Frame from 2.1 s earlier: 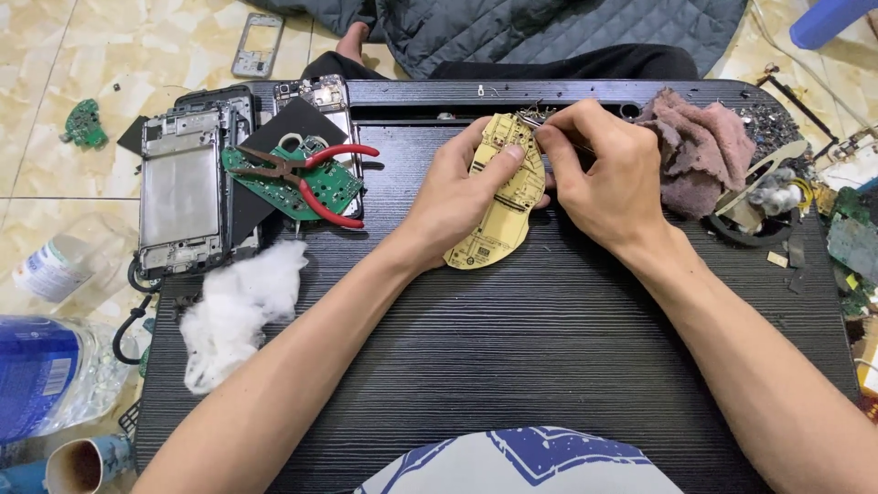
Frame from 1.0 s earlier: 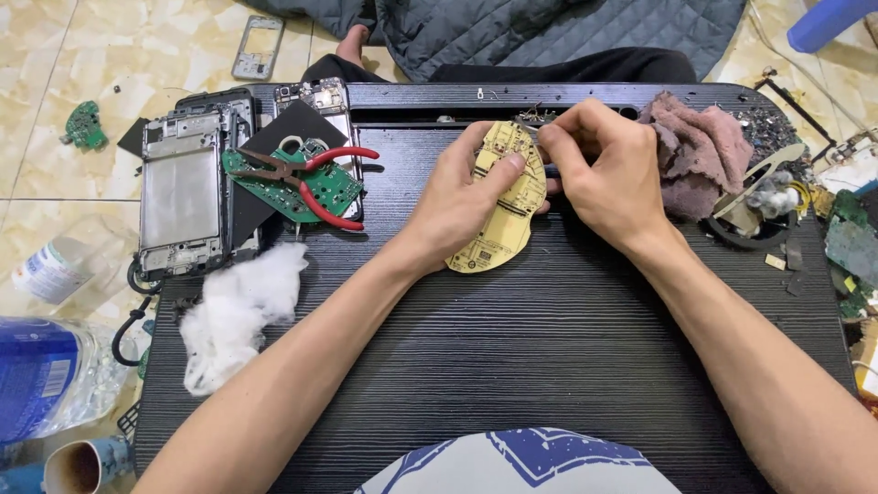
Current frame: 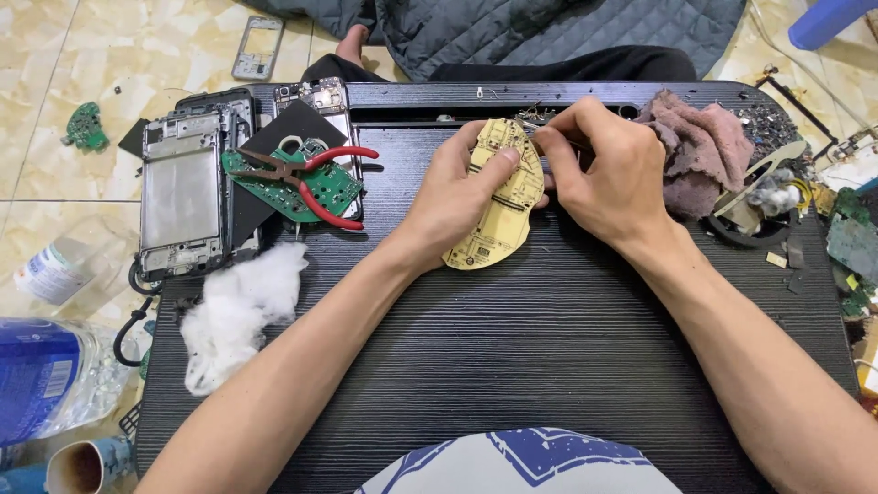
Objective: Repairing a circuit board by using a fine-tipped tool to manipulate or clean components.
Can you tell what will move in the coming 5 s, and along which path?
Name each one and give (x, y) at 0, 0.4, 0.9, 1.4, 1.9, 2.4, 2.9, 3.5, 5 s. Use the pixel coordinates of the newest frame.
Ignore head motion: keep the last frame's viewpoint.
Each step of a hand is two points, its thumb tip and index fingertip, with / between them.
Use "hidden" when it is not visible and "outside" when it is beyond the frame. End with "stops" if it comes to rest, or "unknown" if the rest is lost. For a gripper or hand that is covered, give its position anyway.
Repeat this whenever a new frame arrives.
yellow oval circuit board: (499, 196) (500, 195) (496, 195) (502, 195) (503, 197) (503, 195) (501, 197) (509, 180) (506, 181)
fine-tipped metal tool: (547, 133) (559, 125) (548, 149) (547, 146) (560, 148) (562, 148) (560, 153) (566, 142) (539, 162)
left hand: (520, 154)/(517, 127) (516, 156)/(514, 131) (519, 166)/(523, 141) (521, 186)/(518, 122) (520, 185)/(525, 137) (524, 187)/(528, 135) (529, 188)/(531, 133) (531, 182)/(534, 134) (516, 169)/(526, 149)
right hand: (543, 126)/(550, 137) (551, 126)/(557, 129) (536, 145)/(540, 137) (535, 135)/(528, 139) (536, 131)/(542, 137) (534, 129)/(548, 139) (533, 139)/(548, 150) (536, 125)/(550, 139) (524, 149)/(537, 159)

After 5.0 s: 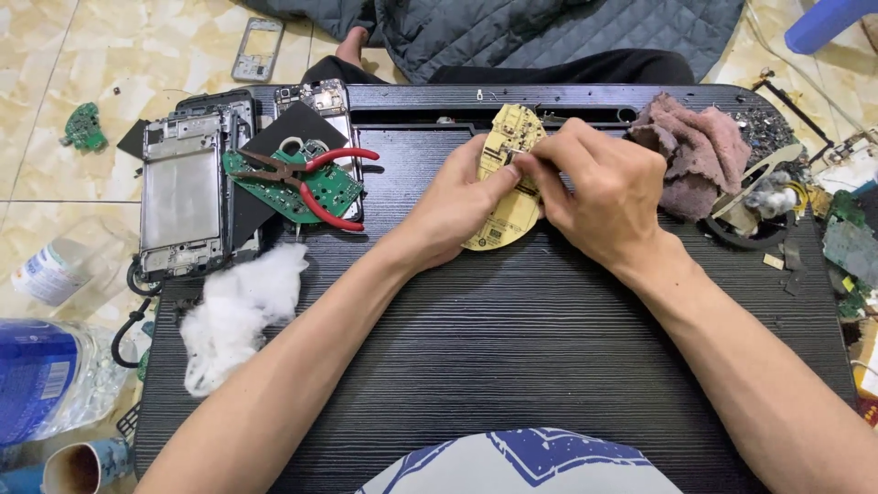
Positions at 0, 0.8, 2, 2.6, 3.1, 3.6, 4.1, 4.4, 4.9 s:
fine-tipped metal tool: (539, 161) (554, 161) (541, 162) (540, 161) (552, 155) (580, 129) (565, 150) stops
left hand: (516, 168)/(526, 148) (523, 169)/(526, 150) (520, 170)/(522, 150) (516, 169)/(520, 148) (515, 166)/(516, 149) (512, 171)/(515, 137) (519, 169)/(518, 127) (517, 168)/(522, 138) (521, 173)/(523, 147)
right hand: (524, 147)/(537, 158) (531, 142)/(541, 152) (524, 153)/(534, 159) (519, 153)/(530, 156) (523, 140)/(535, 145) (559, 117)/(567, 118) (535, 130)/(543, 145) stops

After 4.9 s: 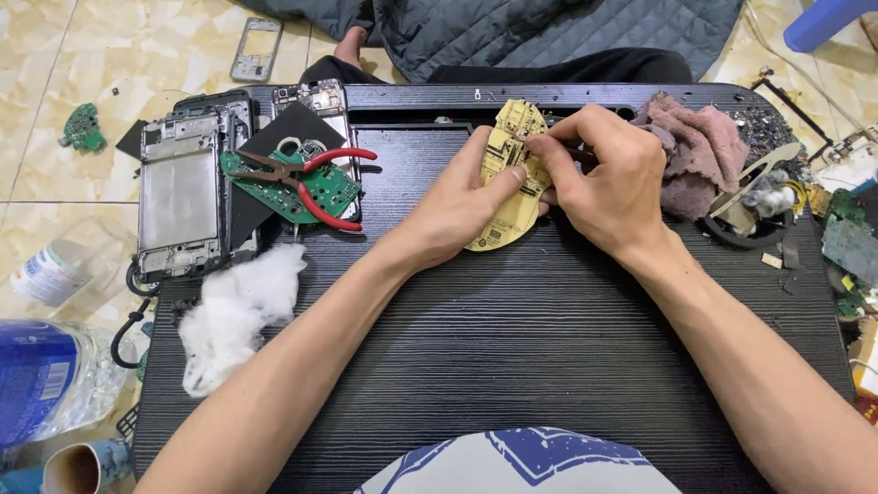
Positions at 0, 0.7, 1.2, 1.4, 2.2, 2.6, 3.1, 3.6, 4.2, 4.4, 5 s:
fine-tipped metal tool: (562, 151) (542, 164) (543, 169) (568, 148) (549, 152) (546, 156) (545, 163) (548, 162) (543, 171) (561, 155) (548, 165)
left hand: (520, 173)/(522, 147) (532, 174)/(517, 139) (520, 172)/(521, 158) (521, 178)/(523, 163) (513, 176)/(515, 144) (515, 180)/(516, 144) (518, 187)/(521, 150) (521, 191)/(522, 149) (524, 185)/(524, 154) stops
right hand: (532, 133)/(546, 142) (520, 154)/(532, 160) (520, 157)/(533, 166) (535, 130)/(548, 145) (521, 140)/(535, 139) (517, 148)/(531, 142) (522, 147)/(533, 151) (518, 148)/(534, 152) (518, 154)/(531, 163) (526, 140)/(541, 151) (516, 152)/(534, 163)

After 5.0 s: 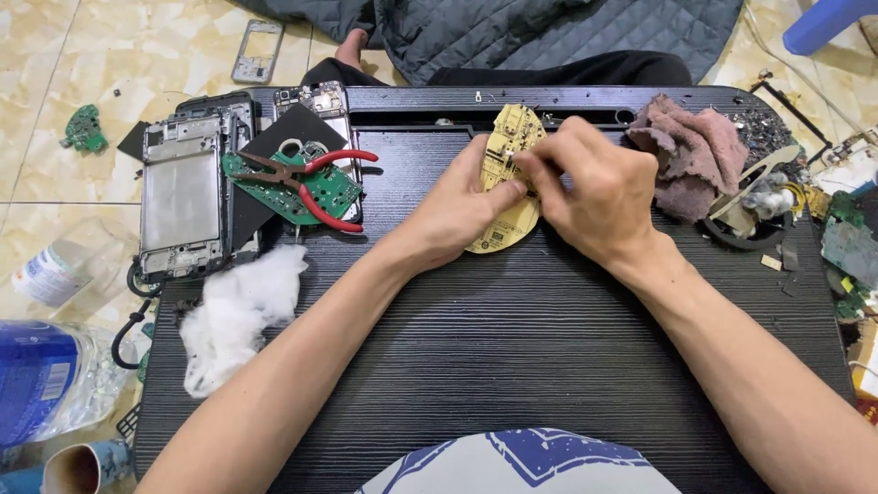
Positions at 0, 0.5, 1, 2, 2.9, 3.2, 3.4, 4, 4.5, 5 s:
fine-tipped metal tool: (549, 163) (564, 148) (551, 165) (561, 154) (562, 153) (579, 143) (569, 150) (551, 150) (540, 155) (540, 159)
left hand: (526, 181)/(526, 149) (534, 184)/(532, 150) (526, 184)/(525, 148) (531, 187)/(530, 150) (530, 189)/(532, 151) (534, 190)/(535, 153) (529, 189)/(527, 150) (517, 167)/(507, 131) (510, 168)/(505, 137) (514, 172)/(514, 142)
right hand: (516, 150)/(534, 161) (532, 129)/(549, 147) (519, 150)/(535, 163) (525, 138)/(547, 152) (525, 137)/(551, 152) (546, 123)/(570, 141) (531, 130)/(557, 145) (529, 139)/(544, 140) (532, 145)/(529, 146) (532, 150)/(536, 154)

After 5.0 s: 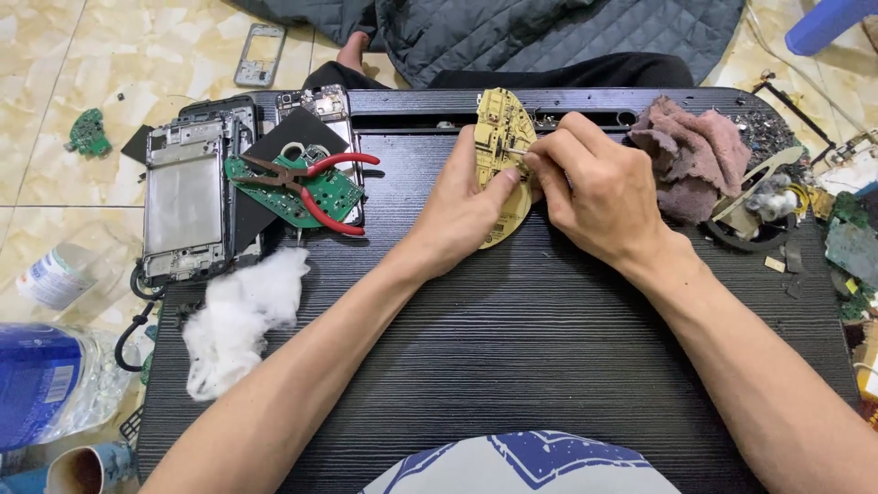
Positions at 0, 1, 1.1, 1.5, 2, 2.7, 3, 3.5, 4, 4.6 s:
left hand: (514, 172)/(514, 142) (519, 173)/(519, 148) (517, 171)/(520, 148) (519, 167)/(521, 136) (507, 162)/(498, 123) (492, 148)/(502, 126) (494, 157)/(497, 123) (490, 150)/(501, 130) (490, 153)/(499, 135) (498, 155)/(501, 132)
right hand: (532, 151)/(536, 154) (529, 153)/(541, 160) (526, 155)/(539, 161) (530, 150)/(544, 154) (534, 150)/(526, 149) (523, 159)/(533, 159) (540, 149)/(543, 158) (532, 159)/(541, 167) (535, 159)/(543, 166) (540, 151)/(555, 164)

